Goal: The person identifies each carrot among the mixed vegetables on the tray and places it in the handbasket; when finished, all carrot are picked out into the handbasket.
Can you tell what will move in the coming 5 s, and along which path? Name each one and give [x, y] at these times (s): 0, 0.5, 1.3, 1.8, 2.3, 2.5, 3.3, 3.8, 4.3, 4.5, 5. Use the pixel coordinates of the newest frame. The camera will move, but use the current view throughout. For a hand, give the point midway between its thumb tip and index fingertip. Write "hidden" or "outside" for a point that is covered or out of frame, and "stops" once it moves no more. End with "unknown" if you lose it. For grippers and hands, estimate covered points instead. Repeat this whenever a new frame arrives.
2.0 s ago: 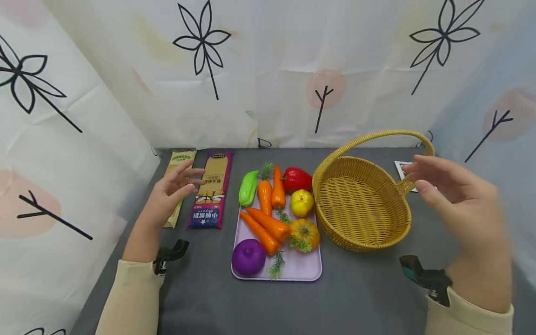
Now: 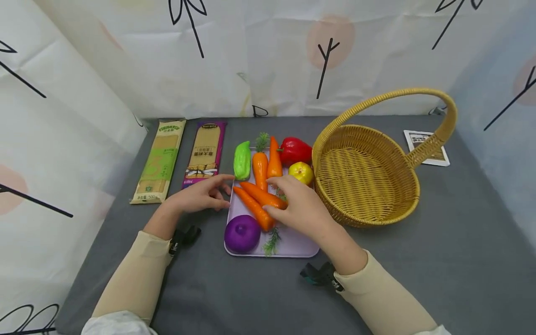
orange carrot: [263, 196] [262, 197] [282, 174] [345, 158] [395, 152] [413, 149] [366, 146] [342, 162] [332, 181] [333, 181] [332, 191]
right hand: [264, 196] [267, 203] [292, 187] [359, 171] [409, 163] [428, 163] [372, 157] [351, 176] [339, 194] [337, 193] [345, 172]

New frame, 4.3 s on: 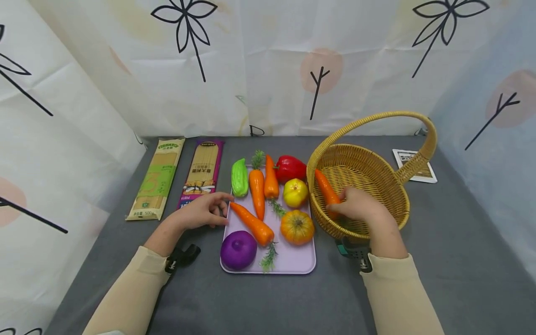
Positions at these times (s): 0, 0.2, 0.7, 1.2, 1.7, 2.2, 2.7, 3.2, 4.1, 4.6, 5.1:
orange carrot: [254, 224] [254, 224] [254, 224] [254, 224] [254, 224] [254, 224] [250, 222] [249, 220] [271, 190] [307, 175] [345, 165]
right hand: [334, 207] [332, 207] [339, 185] [336, 178] [290, 198] [254, 220] [255, 231] [253, 230] [281, 203] [321, 187] [362, 175]

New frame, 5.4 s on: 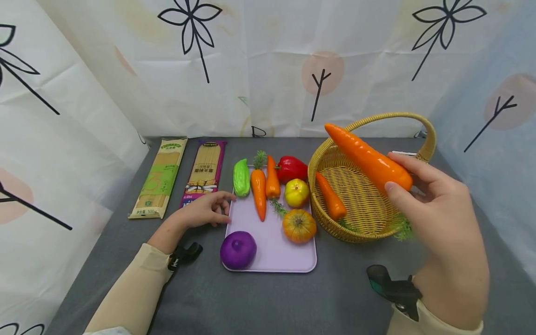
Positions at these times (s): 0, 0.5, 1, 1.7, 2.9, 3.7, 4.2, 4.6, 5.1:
orange carrot: [371, 161] [408, 156] [414, 159] [366, 163] [341, 184] [342, 192] stops
right hand: [390, 170] [428, 170] [432, 170] [375, 169] [349, 187] [350, 191] [363, 175] [370, 171] [346, 175]

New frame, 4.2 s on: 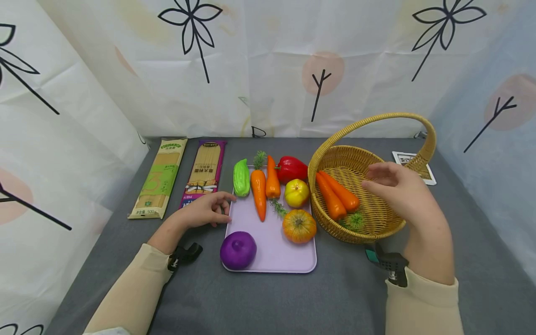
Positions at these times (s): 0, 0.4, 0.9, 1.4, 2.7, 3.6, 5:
orange carrot: [259, 193] [259, 193] [259, 193] [259, 193] [259, 193] [257, 190] [261, 175]
right hand: [364, 175] [370, 171] [347, 175] [308, 189] [252, 196] [249, 210] [263, 183]

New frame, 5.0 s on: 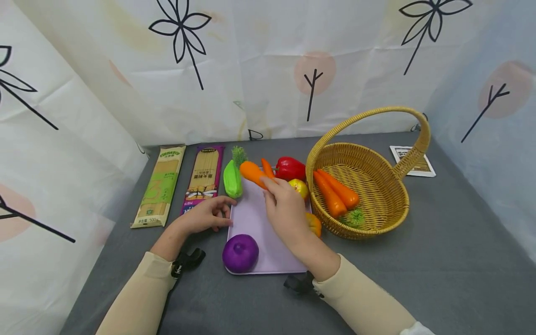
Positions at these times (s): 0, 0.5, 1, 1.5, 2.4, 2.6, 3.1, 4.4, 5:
orange carrot: [259, 177] [276, 154] [331, 136] [354, 132] [419, 154] [416, 159] [374, 161] [352, 187] [352, 187]
green gourd: [233, 180] [233, 180] [233, 180] [233, 180] [232, 182] [232, 182] [233, 183] [243, 185] [243, 185]
left hand: [233, 215] [233, 215] [230, 215] [222, 192] [231, 194] [231, 195] [232, 196] [232, 205] [233, 206]
right hand: [260, 185] [286, 165] [350, 144] [374, 138] [447, 164] [440, 167] [392, 165] [362, 184] [372, 155]

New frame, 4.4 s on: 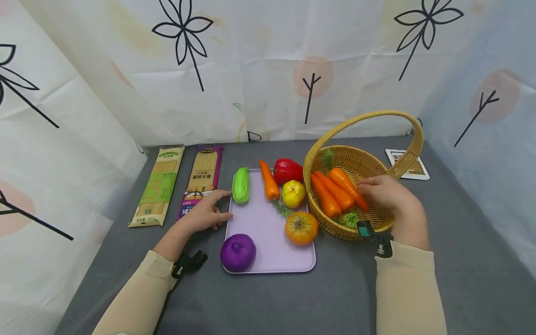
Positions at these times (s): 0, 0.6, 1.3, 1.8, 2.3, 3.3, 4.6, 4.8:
orange carrot: [270, 181] [270, 181] [270, 181] [270, 181] [270, 181] [255, 189] [267, 145] [284, 137]
right hand: [358, 185] [367, 156] [307, 159] [267, 180] [259, 193] [261, 206] [289, 164] [307, 158]

